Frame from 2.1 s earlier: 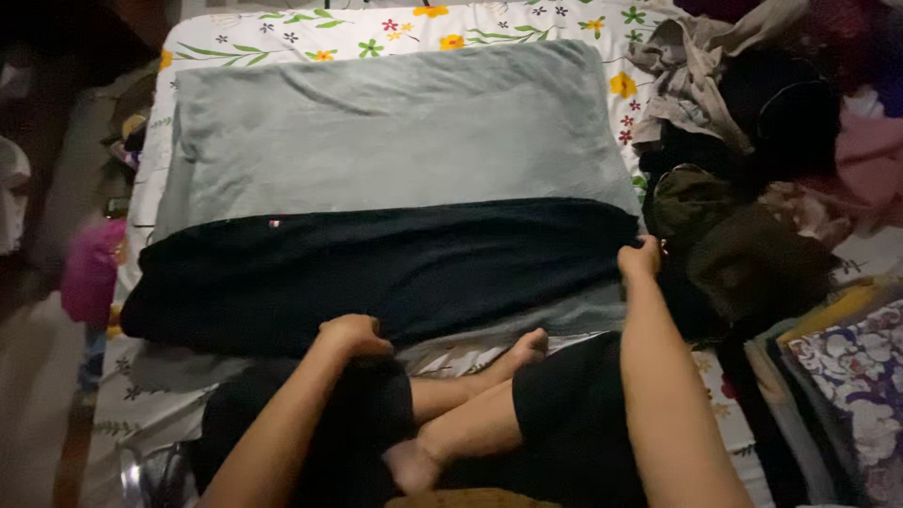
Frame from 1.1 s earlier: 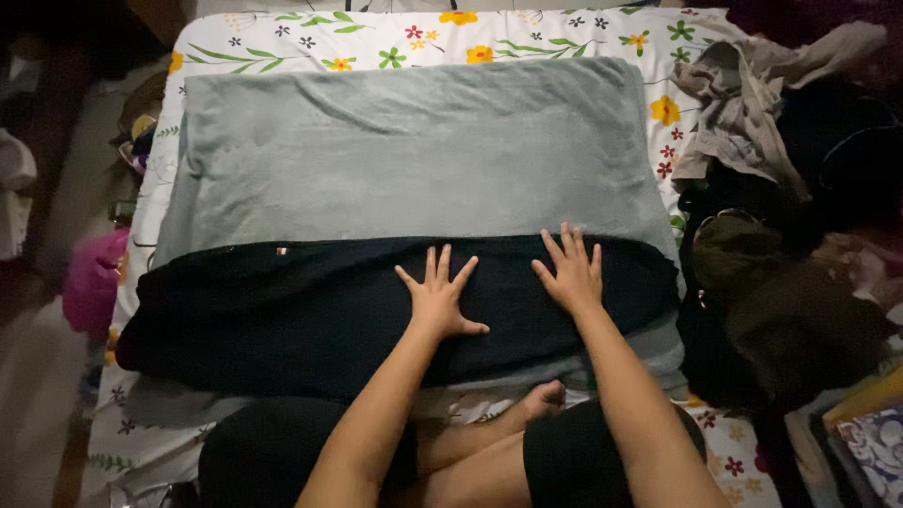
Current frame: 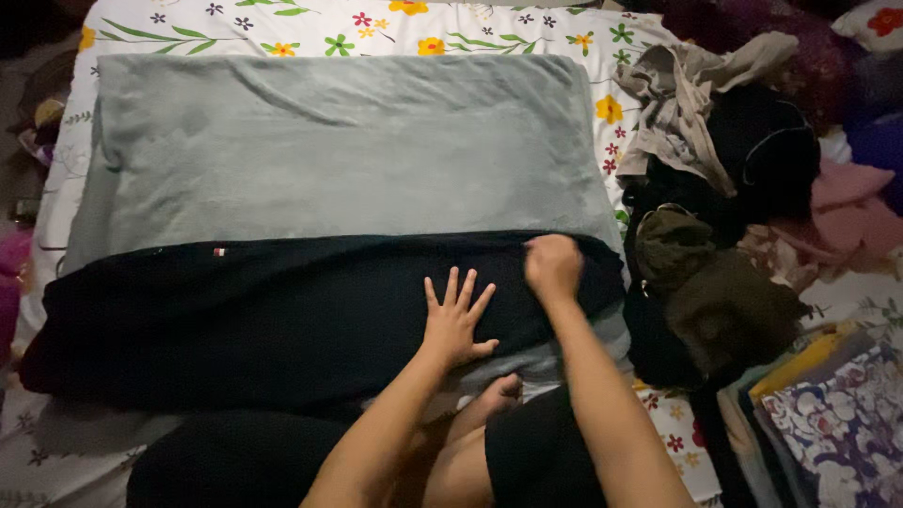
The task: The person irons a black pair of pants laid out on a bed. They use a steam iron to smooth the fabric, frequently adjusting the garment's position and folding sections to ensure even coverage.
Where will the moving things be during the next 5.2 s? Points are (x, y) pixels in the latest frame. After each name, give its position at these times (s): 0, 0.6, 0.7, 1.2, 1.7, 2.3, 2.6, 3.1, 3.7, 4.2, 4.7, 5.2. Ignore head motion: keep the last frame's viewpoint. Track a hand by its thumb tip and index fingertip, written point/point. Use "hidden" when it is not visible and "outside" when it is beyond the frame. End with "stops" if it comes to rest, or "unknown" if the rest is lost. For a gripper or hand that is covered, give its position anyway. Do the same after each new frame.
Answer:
black pants: (332, 317) (335, 312) (342, 322) (342, 322) (342, 322) (342, 322) (342, 322) (367, 339) (350, 339) stops
left hand: (494, 346)/(490, 286) (512, 325)/(504, 262) (513, 323)/(505, 259) (507, 320)/(501, 253) (495, 344)/(510, 310) (390, 322)/(377, 283) (293, 286)/(290, 257) (236, 280)/(237, 254) (328, 325)/(312, 274) (397, 339)/(378, 290) (411, 393)/(414, 325) (457, 352)/(458, 277)
right hand: (531, 253)/(532, 236) (568, 233)/(573, 232) (547, 245)/(560, 240) (502, 263)/(501, 239) (509, 281)/(508, 250) (538, 284)/(548, 251) (413, 311)/(409, 278) (343, 317)/(341, 281) (375, 300)/(372, 263) (450, 300)/(459, 266) (554, 291)/(556, 260) (509, 272)/(517, 237)

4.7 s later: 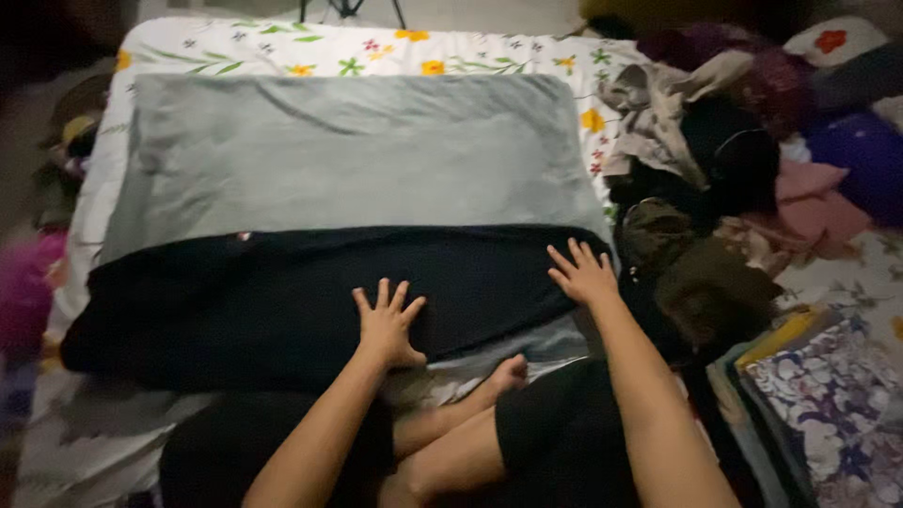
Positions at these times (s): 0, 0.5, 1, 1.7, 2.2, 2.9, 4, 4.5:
steam iron with white cord: outside outside outside outside outside outside (458, 293) (435, 325)
left hand: (422, 359)/(422, 299) (462, 323)/(461, 256) (461, 329)/(471, 284) (167, 495)/(157, 464) outside outside (462, 423)/(452, 411) (360, 353)/(359, 356)
right hand: (550, 271)/(551, 243) (508, 254)/(515, 222) (491, 264)/(493, 232) (410, 315)/(404, 299) (143, 492)/(167, 445) (169, 479)/(186, 468) (462, 252)/(468, 229) (433, 319)/(417, 297)

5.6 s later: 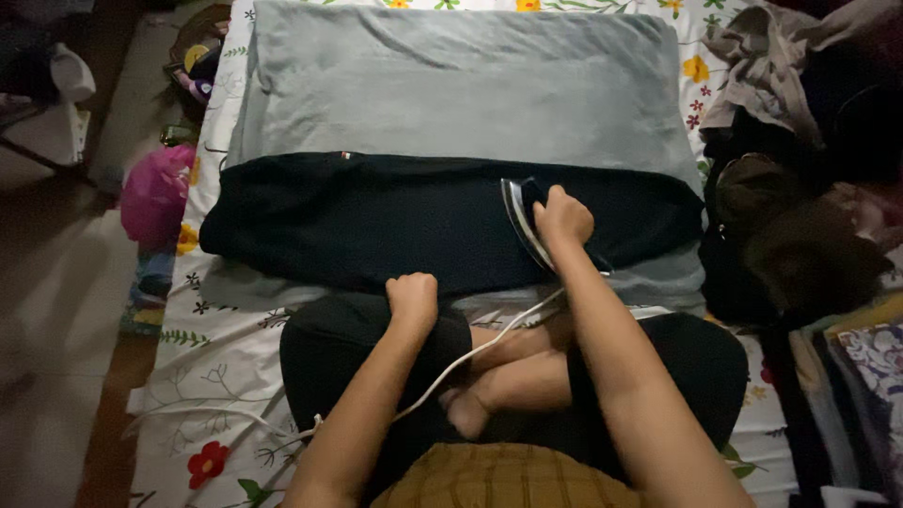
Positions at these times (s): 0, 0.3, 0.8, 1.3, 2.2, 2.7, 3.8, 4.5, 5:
steam iron with white cord: (539, 229) (507, 242) (497, 216) (497, 223) (589, 211) (592, 227) (633, 219) (625, 200) (555, 210)
left hand: (423, 291)/(426, 295) (442, 263)/(427, 247) (455, 285)/(414, 216) (454, 285)/(413, 216) (456, 256)/(418, 208) stops
right hand: (531, 205)/(549, 204) (502, 237)/(511, 228) (496, 213)/(508, 207) (501, 230)/(507, 217) (594, 195)/(609, 186) (599, 221)/(608, 211) (637, 211)/(646, 192) (624, 204)/(634, 187) (557, 208)/(563, 196)

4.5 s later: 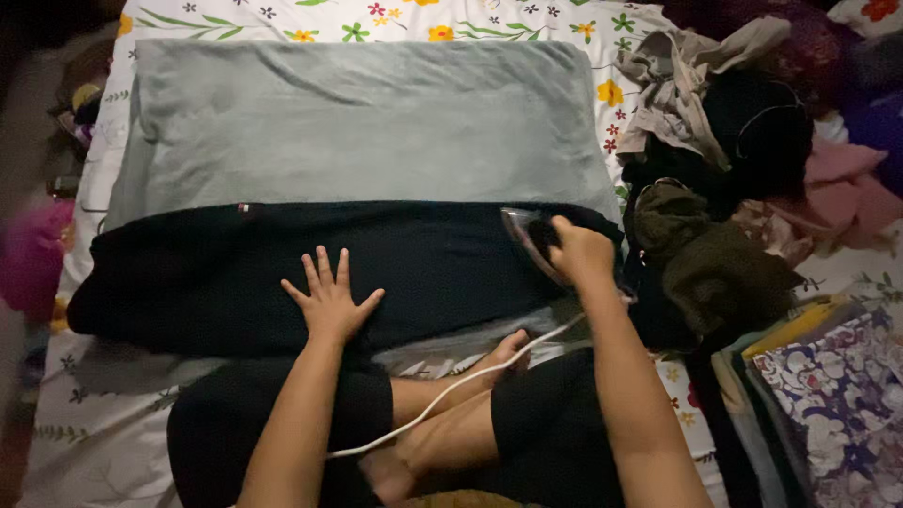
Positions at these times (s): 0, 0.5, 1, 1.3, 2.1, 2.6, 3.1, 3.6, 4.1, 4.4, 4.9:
steam iron with white cord: (547, 250) (481, 261) (496, 269) (508, 254) (511, 255) (535, 256) (505, 240) (581, 253) (570, 247) (567, 260) (529, 244)
right hand: (550, 248)/(559, 229) (486, 251)/(491, 239) (499, 265)/(503, 249) (516, 239)/(522, 227) (516, 243)/(522, 221) (542, 251)/(547, 225) (517, 224)/(521, 212) (588, 234)/(605, 222) (581, 225)/(591, 216) (574, 244)/(587, 225) (533, 226)/(546, 215)

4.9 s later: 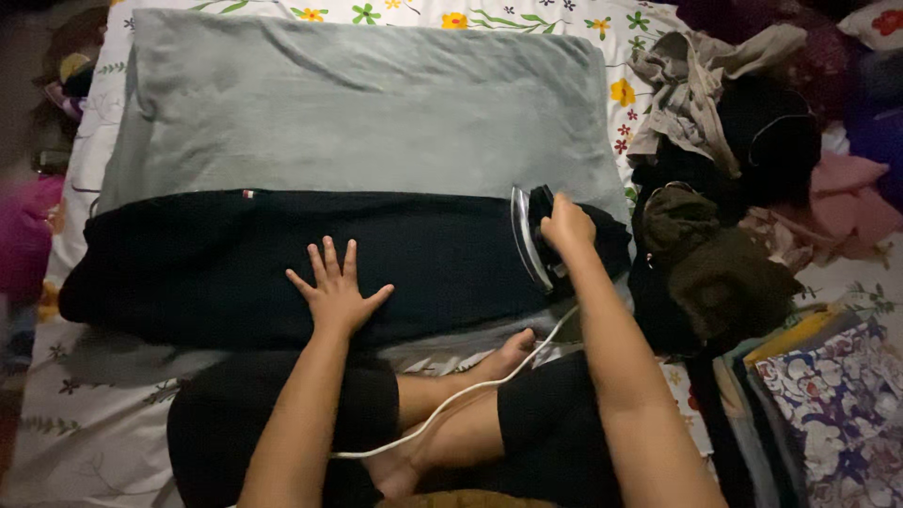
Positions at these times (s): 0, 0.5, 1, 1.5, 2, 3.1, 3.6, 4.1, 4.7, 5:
steam iron with white cord: (540, 238) (524, 243) (505, 266) (484, 262) (475, 247) (422, 321) (448, 315) (431, 315) (483, 250) (418, 246)
left hand: (390, 290)/(347, 241) (391, 291)/(349, 242) (389, 291)/(346, 243) (389, 292)/(346, 244) (388, 292)/(347, 244) (344, 287)/(316, 244) (319, 351)/(293, 299) (325, 357)/(300, 279) (347, 310)/(306, 247) (346, 310)/(306, 246)
right hand: (546, 220)/(559, 209) (529, 225)/(542, 212) (509, 255)/(514, 237) (490, 259)/(482, 239) (479, 233)/(485, 216) (421, 321)/(412, 309) (451, 312)/(439, 298) (429, 307)/(429, 298) (484, 246)/(480, 223) (417, 233)/(418, 221)

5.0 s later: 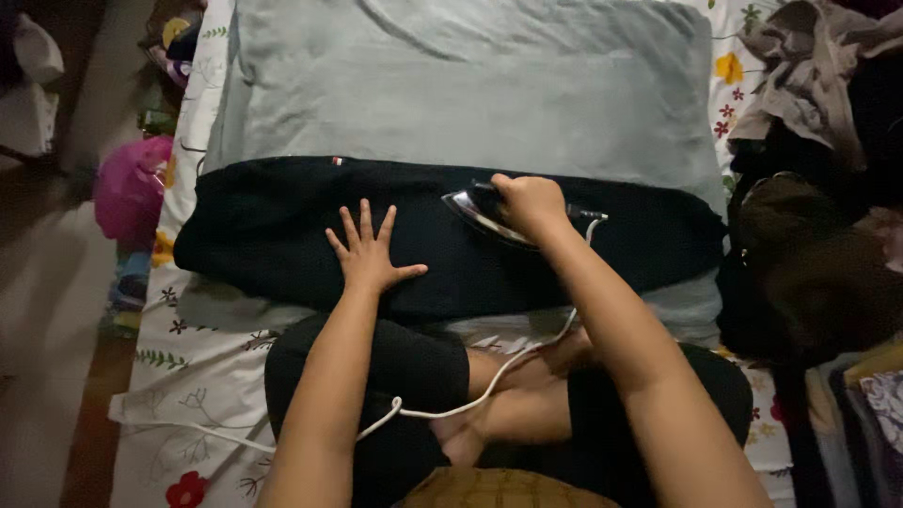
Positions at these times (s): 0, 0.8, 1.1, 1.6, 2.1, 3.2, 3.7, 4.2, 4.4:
black pants: (440, 240) (440, 240) (440, 240) (440, 240) (441, 245) (435, 247) (432, 251) (431, 258) (438, 257)
steam iron with white cord: (502, 214) (428, 203) (466, 211) (412, 207) (419, 206) (406, 219) (295, 218) (398, 249) (297, 241)
left hand: (424, 273)/(390, 207) (393, 258)/(348, 209) (373, 246)/(330, 206) (312, 222)/(301, 202) (276, 191)/(261, 171) (223, 231)/(202, 226) (208, 253)/(187, 258) (217, 261)/(205, 254) (214, 261)/(208, 257)
right hand: (503, 201)/(505, 189) (425, 189)/(418, 172) (462, 200)/(457, 186) (404, 204)/(396, 187) (407, 192)/(407, 179) (400, 211)/(392, 190) (288, 211)/(274, 191) (390, 241)/(388, 221) (278, 236)/(284, 225)

